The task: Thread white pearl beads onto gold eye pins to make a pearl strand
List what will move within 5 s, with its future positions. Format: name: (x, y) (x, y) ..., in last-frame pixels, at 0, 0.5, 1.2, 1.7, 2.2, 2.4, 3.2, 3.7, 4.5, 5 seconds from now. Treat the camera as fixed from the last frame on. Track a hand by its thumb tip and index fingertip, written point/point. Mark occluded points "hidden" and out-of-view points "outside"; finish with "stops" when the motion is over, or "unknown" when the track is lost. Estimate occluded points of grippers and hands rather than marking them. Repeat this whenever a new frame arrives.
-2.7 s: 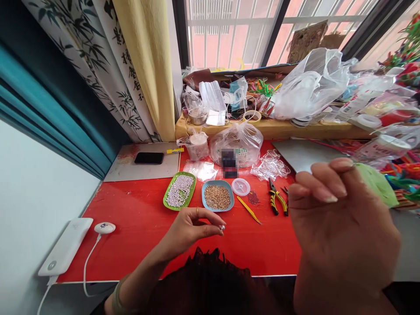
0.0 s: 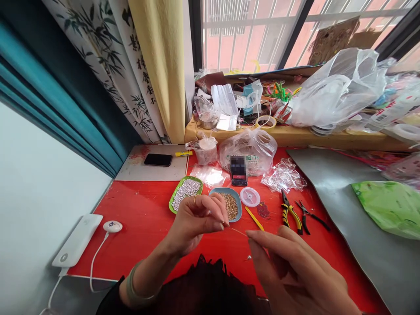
thin beading strand with pearls: (248, 245) (226, 279) (221, 296) (210, 294) (213, 263) (217, 263) (217, 265) (195, 259) (185, 272) (194, 265)
small gold bead: (224, 225) (210, 264) (199, 287) (207, 295) hidden hidden hidden hidden hidden hidden
left hand: (231, 227)/(219, 224) (218, 271)/(206, 254) (206, 290)/(197, 284) (213, 302)/(203, 283) (225, 259)/(218, 254) (225, 255)/(217, 252) (222, 257)/(216, 252) (199, 232)/(192, 231) (173, 211)/(167, 211) (148, 216)/(144, 213)
right hand: (254, 236)/(247, 234) (242, 269)/(232, 283) (237, 289)/(224, 311) (215, 288)/(207, 302) (215, 253)/(208, 264) (226, 227)/(228, 247) (231, 194)/(244, 217) (219, 236)/(210, 228) (186, 277)/(183, 252) (199, 261)/(185, 262)

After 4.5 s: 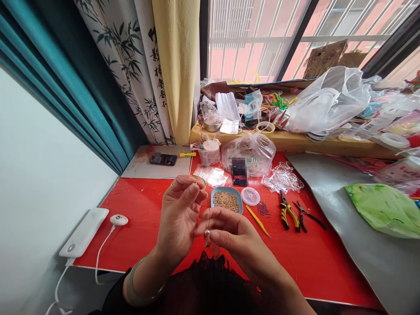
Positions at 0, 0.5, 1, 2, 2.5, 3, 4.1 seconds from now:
thin beading strand with pearls: (207, 229) (215, 222) (215, 223) (214, 222) (213, 204) (226, 220) (222, 224)
left hand: (198, 182)/(192, 184) (181, 184)/(175, 184) (181, 185)/(176, 185) (193, 191)/(190, 188) (219, 202)/(214, 199) (224, 220)/(223, 217) (222, 221)/(221, 221)
right hand: (206, 237)/(202, 220) (216, 226)/(207, 223) (216, 229)/(213, 230) (224, 232)/(221, 239) (216, 195)/(209, 187) (234, 152)/(238, 164) (224, 229)/(221, 227)

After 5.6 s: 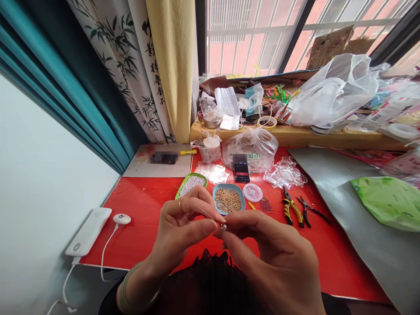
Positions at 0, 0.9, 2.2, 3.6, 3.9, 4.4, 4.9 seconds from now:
thin beading strand with pearls: (223, 227) (220, 228) (223, 215) (246, 208) (229, 208) (220, 225) (219, 234)
white pearl bead: hidden hidden hidden hidden (204, 197) (208, 215) (212, 218)
left hand: (215, 222)/(222, 222) (212, 213)/(221, 216) (223, 214)/(223, 214) (198, 181)/(200, 179) (207, 198)/(204, 194) (213, 215)/(210, 211) (215, 218)/(216, 215)
right hand: (223, 230)/(218, 229) (223, 226)/(222, 237) (262, 160)/(262, 160) (250, 205)/(248, 210) (238, 210)/(227, 206) (230, 227)/(222, 229) (229, 227)/(221, 229)

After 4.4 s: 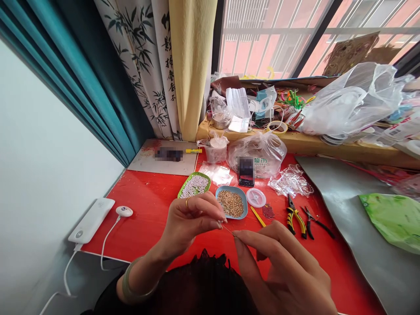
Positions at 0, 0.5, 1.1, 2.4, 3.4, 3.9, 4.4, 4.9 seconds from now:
thin beading strand with pearls: (231, 234) (229, 243) (218, 246) (230, 239) (228, 245) (305, 230) (274, 249) (285, 238)
white pearl bead: (220, 223) (224, 226) (227, 227) hidden (231, 240) (242, 242) (249, 244) (285, 240)
left hand: (224, 223)/(222, 219) (226, 226)/(229, 224) (232, 235)/(230, 223) (236, 234)/(233, 232) (231, 244)/(234, 237) (212, 196)/(212, 194) (239, 210)/(240, 205) (232, 199)/(233, 195)
right hand: (241, 237)/(234, 239) (240, 237)/(232, 239) (232, 231)/(226, 235) (283, 171)/(282, 179) (347, 128)/(317, 134) (317, 211)/(320, 219) (299, 225)/(297, 225) (292, 224)/(288, 223)

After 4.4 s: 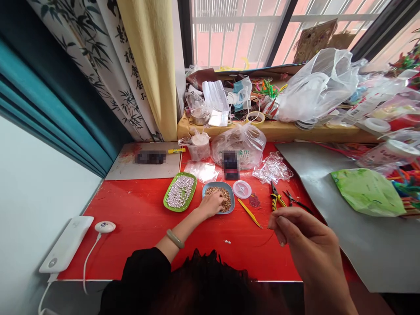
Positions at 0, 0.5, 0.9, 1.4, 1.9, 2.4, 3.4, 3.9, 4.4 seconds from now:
thin beading strand with pearls: (253, 243) (264, 229) (246, 227) (252, 230) (246, 226) (228, 229) (240, 238) (235, 233) (239, 229)
white pearl bead: (229, 242) (264, 231) (233, 224) (247, 231) (247, 229) (219, 229) (236, 242) (231, 236) (238, 231)
left hand: (227, 204)/(227, 199) (219, 195)/(219, 190) (218, 195)/(218, 190) unknown
right hand: (274, 216)/(272, 216) (269, 214)/(265, 214) (262, 213)/(258, 213) (257, 213)/(254, 213) (243, 213)/(242, 211) (241, 220)/(238, 223) (246, 222)/(244, 222) stops

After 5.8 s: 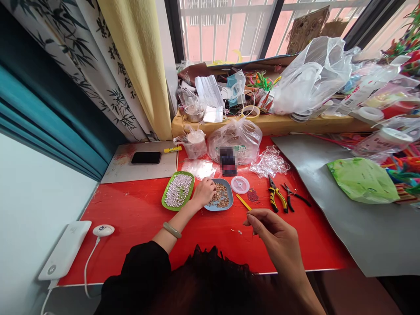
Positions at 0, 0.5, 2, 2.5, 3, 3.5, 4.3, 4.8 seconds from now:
thin beading strand with pearls: (241, 230) (242, 230) (222, 224) (218, 226) (221, 236) (219, 232) (221, 231) (220, 236)
white pearl bead: (241, 233) (241, 233) (222, 226) (222, 236) (223, 249) (207, 230) (208, 230) (214, 238)
small gold bead: hidden hidden (219, 208) (216, 221) (218, 225) hidden hidden hidden
left hand: (218, 192)/(219, 187) (222, 191)/(222, 185) (218, 198)/(217, 204) (217, 216)/(215, 217) (219, 223)/(219, 221) (212, 194)/(209, 193) (178, 190)/(177, 187) (177, 196)/(176, 192)
right hand: (247, 216)/(246, 218) (248, 215)/(246, 218) (228, 216)/(224, 222) (224, 225)/(218, 236) (225, 227)/(221, 235) (224, 219)/(227, 214) (235, 220)/(233, 222) (231, 216)/(228, 217)

